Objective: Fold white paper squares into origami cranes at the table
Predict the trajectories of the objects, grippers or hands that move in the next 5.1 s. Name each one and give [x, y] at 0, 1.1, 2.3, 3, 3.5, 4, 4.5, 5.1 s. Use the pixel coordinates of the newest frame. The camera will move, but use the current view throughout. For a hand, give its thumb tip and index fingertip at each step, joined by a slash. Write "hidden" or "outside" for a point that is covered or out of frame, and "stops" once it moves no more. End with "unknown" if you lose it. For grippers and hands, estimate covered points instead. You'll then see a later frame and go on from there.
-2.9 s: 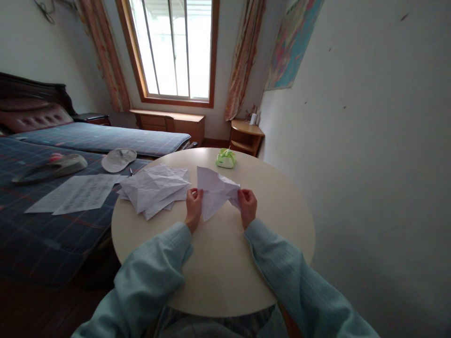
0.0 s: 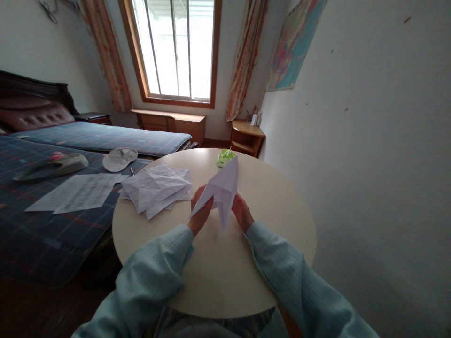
creased white paper square: [223, 189] [227, 195] [224, 203] [225, 208] [225, 204] [226, 201] [228, 194] [154, 183]
left hand: [214, 195]/[211, 189] [206, 190]/[202, 184] [233, 223]/[226, 203] [219, 200]/[216, 190] [239, 224]/[238, 206] [234, 229]/[234, 207] [218, 207]/[226, 204] [154, 187]/[139, 179]
right hand: [234, 194]/[224, 193] [239, 192]/[243, 189] [228, 203]/[229, 193] [232, 201]/[233, 192] [234, 200]/[236, 191] [236, 198]/[242, 191] [265, 183]/[256, 186] [263, 186]/[259, 187]

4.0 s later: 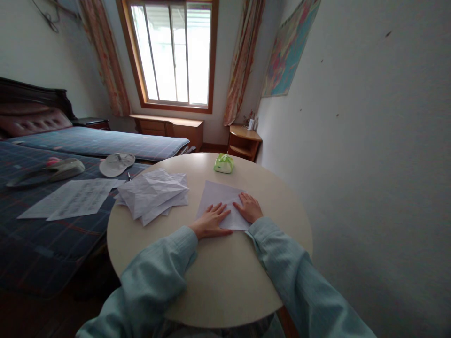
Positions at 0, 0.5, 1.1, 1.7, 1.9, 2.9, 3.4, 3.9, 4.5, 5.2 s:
creased white paper square: [224, 206] [225, 198] [152, 188] [153, 192] [154, 189] [157, 186] [156, 186] [157, 186] [156, 186] [176, 167]
left hand: [232, 234]/[232, 211] [216, 212]/[224, 208] [152, 192]/[136, 184] [180, 196]/[167, 190] [180, 196]/[170, 189] [175, 196]/[167, 189] [171, 190]/[170, 193] [171, 192]/[171, 192] [167, 193]/[169, 191] [174, 186]/[180, 179]
right hand: [234, 202]/[239, 195] [261, 187]/[254, 190] [260, 190]/[256, 191] [253, 192]/[250, 193] stops

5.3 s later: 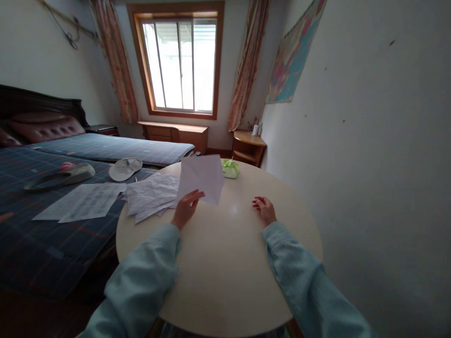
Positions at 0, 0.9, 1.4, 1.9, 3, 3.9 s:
creased white paper square: [201, 179] [217, 217] [217, 217] [218, 213] [226, 216] [223, 218]
left hand: [197, 200]/[204, 196] [208, 212]/[199, 198] [208, 212]/[204, 196] [204, 204]/[203, 195] unknown
right hand: [256, 199]/[255, 199] [240, 214]/[242, 204] [241, 214]/[242, 204] [241, 211]/[244, 201] [245, 206]/[243, 206] [250, 209]/[242, 210]

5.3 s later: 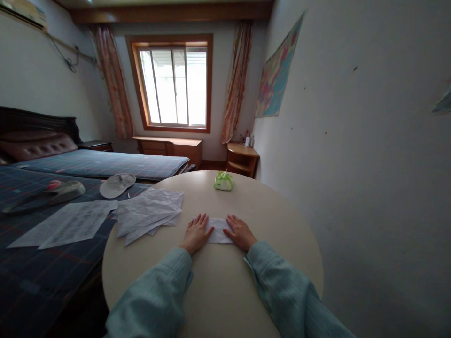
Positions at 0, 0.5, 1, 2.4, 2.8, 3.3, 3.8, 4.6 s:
right hand: [224, 230]/[225, 219] [225, 230]/[224, 221] [227, 227]/[225, 223] [238, 220]/[234, 219] [234, 224]/[232, 224] [237, 221]/[234, 216] [235, 222]/[242, 204] [230, 227]/[228, 215]

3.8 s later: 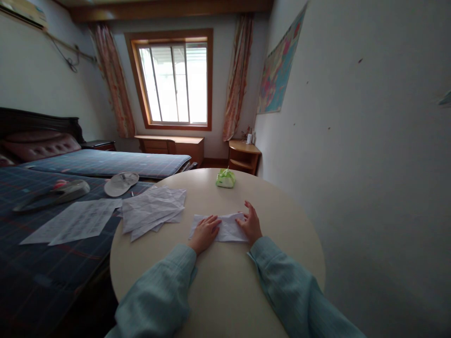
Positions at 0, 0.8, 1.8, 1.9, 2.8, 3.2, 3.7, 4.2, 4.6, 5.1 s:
right hand: [237, 218]/[244, 201] [232, 223]/[230, 211] [233, 223]/[232, 213] [234, 225]/[232, 213] [231, 232]/[223, 234] [229, 232]/[222, 233] [228, 224]/[226, 229] [229, 224]/[225, 225] [226, 230]/[221, 228] [227, 230]/[222, 227]

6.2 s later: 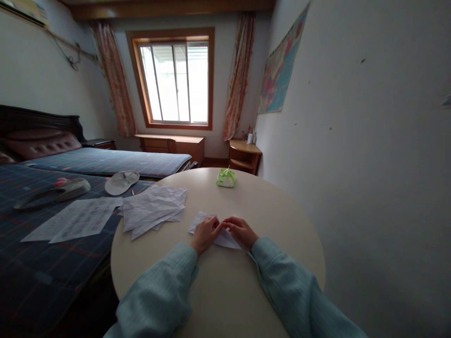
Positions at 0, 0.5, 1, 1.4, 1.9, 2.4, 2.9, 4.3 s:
creased white paper square: [219, 234] [215, 229] [225, 222] [229, 226] [228, 224] [223, 227] stops
left hand: [224, 223]/[219, 229] [217, 220]/[218, 224] [215, 220]/[217, 219] [222, 231]/[225, 222] [222, 231]/[222, 220] [220, 228]/[218, 217] [219, 227]/[219, 218] [227, 236]/[225, 220]
right hand: [225, 224]/[222, 225] [232, 214]/[228, 214] unknown

